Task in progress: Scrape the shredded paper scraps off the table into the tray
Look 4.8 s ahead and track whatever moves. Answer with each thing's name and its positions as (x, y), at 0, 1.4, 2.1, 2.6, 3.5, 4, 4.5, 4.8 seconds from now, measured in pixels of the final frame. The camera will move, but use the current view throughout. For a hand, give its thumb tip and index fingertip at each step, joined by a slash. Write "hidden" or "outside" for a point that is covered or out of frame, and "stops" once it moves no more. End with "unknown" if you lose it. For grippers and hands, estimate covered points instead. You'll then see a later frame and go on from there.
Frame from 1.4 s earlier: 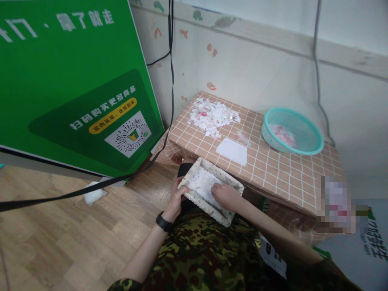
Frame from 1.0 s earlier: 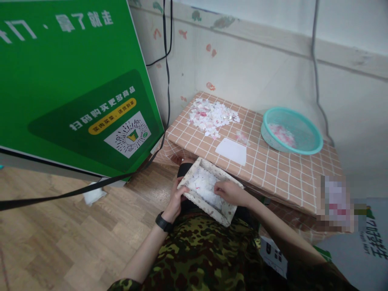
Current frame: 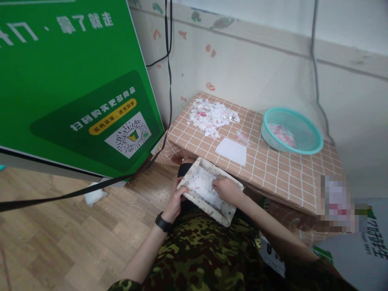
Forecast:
stained white rectangular tray: (210, 192) (206, 190) (206, 189) (207, 189) (209, 193) (210, 195) (217, 198) (214, 195)
white plastic scraper card: (232, 151) (232, 151) (232, 151) (231, 151) (220, 125) (214, 125) (229, 128) (232, 145)
right hand: (214, 185)/(216, 190) (235, 125)/(233, 129) (232, 144)/(233, 137) (230, 156)/(234, 141) (221, 126)/(218, 130) (220, 125)/(215, 125) (231, 124)/(226, 121) (234, 139)/(232, 134)

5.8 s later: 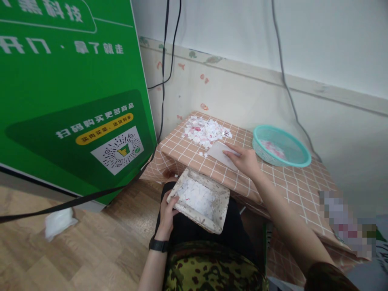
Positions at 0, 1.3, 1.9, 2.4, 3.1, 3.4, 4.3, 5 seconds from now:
stained white rectangular tray: (199, 200) (198, 199) (195, 196) (193, 192) (200, 199) (202, 203) (202, 202) (198, 198)
white plastic scraper card: (222, 154) (217, 157) (209, 152) (203, 172) (223, 152) (223, 154) (220, 155) (218, 155)
left hand: (177, 196)/(176, 191) (176, 195)/(176, 191) (172, 192)/(173, 191) (170, 189)/(170, 188) (176, 194)/(176, 191) stops
right hand: (226, 152)/(224, 145) (220, 153)/(219, 146) (212, 149)/(210, 142) (213, 175)/(206, 168) (229, 150)/(226, 144) (228, 152)/(225, 145) (226, 154)/(223, 147) (224, 156)/(222, 151)

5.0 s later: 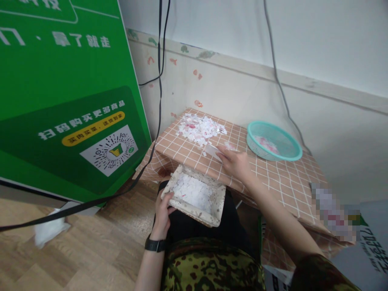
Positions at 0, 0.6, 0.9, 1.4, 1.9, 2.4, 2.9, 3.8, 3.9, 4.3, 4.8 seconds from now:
white plastic scraper card: (213, 152) (211, 155) (203, 164) (222, 148) (221, 147) (218, 145) (218, 147) (216, 147) (216, 147) (215, 145) (211, 143)
right hand: (219, 153)/(217, 147) (219, 158)/(215, 153) (212, 169)/(205, 163) (229, 150)/(227, 144) (227, 147)/(226, 142) (226, 147)/(225, 142) (225, 147)/(222, 141) (223, 147)/(222, 141) (223, 146)/(222, 140) (222, 144)/(219, 138) (217, 143)/(214, 137)

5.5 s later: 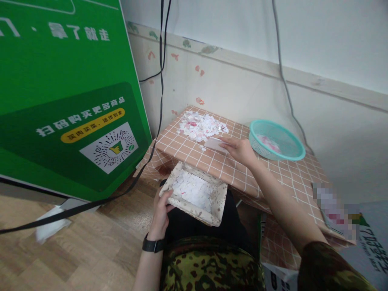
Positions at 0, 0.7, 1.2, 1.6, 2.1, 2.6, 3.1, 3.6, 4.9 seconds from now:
stained white rectangular tray: (195, 192) (196, 193) (196, 194) (196, 194) (197, 194) (197, 193) (198, 194) (197, 199) (203, 207)
white plastic scraper card: (215, 145) (213, 147) (211, 145) (209, 146) (219, 152) (219, 162) (213, 168) (189, 149) (220, 135)
left hand: (172, 190)/(171, 186) (172, 190)/(171, 186) (173, 190)/(172, 186) (173, 190)/(172, 186) (173, 190)/(172, 186) (174, 191)/(173, 187) (174, 190)/(173, 186) (176, 192)/(176, 191) (177, 199)/(177, 189)
right hand: (222, 145)/(219, 138) (222, 146)/(216, 143) (221, 145)/(215, 141) (219, 144)/(212, 140) (228, 153)/(223, 148) (228, 168)/(223, 162) (225, 173)/(216, 166) (189, 161)/(185, 153) (223, 129)/(216, 128)

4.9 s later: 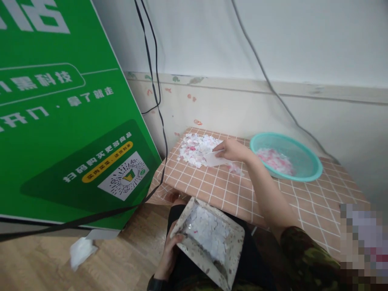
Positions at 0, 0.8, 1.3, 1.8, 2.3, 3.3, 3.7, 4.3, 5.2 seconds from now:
stained white rectangular tray: (209, 240) (214, 235) (214, 236) (213, 235) (213, 237) (214, 238) (214, 236) stops
white plastic scraper card: (217, 160) (223, 160) (225, 160) (215, 172) (238, 176) (215, 165) (212, 161) (209, 157) (204, 158)
left hand: (181, 233)/(182, 219) (188, 224)/(188, 210) (187, 226)/(189, 213) stops
right hand: (219, 154)/(212, 154) (225, 157)/(217, 156) (226, 157)/(219, 157) (216, 163)/(213, 159) (243, 169)/(244, 166) (219, 162)/(220, 156) (216, 164)/(216, 157) (216, 156)/(211, 157) (212, 157)/(208, 158)

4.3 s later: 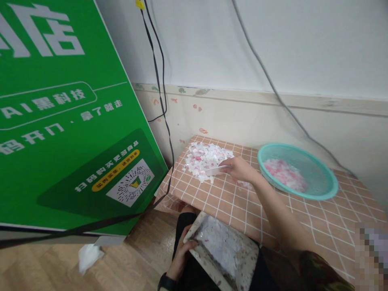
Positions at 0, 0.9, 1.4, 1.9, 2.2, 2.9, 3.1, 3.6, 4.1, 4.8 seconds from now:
white plastic scraper card: (215, 171) (210, 171) (214, 172) (216, 170) (221, 175) (222, 175) (222, 177) (225, 175) (222, 180) (221, 179)
right hand: (223, 169)/(218, 171) (218, 171)/(214, 172) (222, 169)/(222, 172) (223, 168)/(220, 170) (227, 172)/(223, 174) (229, 171)/(226, 173) (231, 175)/(225, 176) (231, 174)/(226, 175) (228, 178)/(224, 179) (228, 178)/(224, 177)

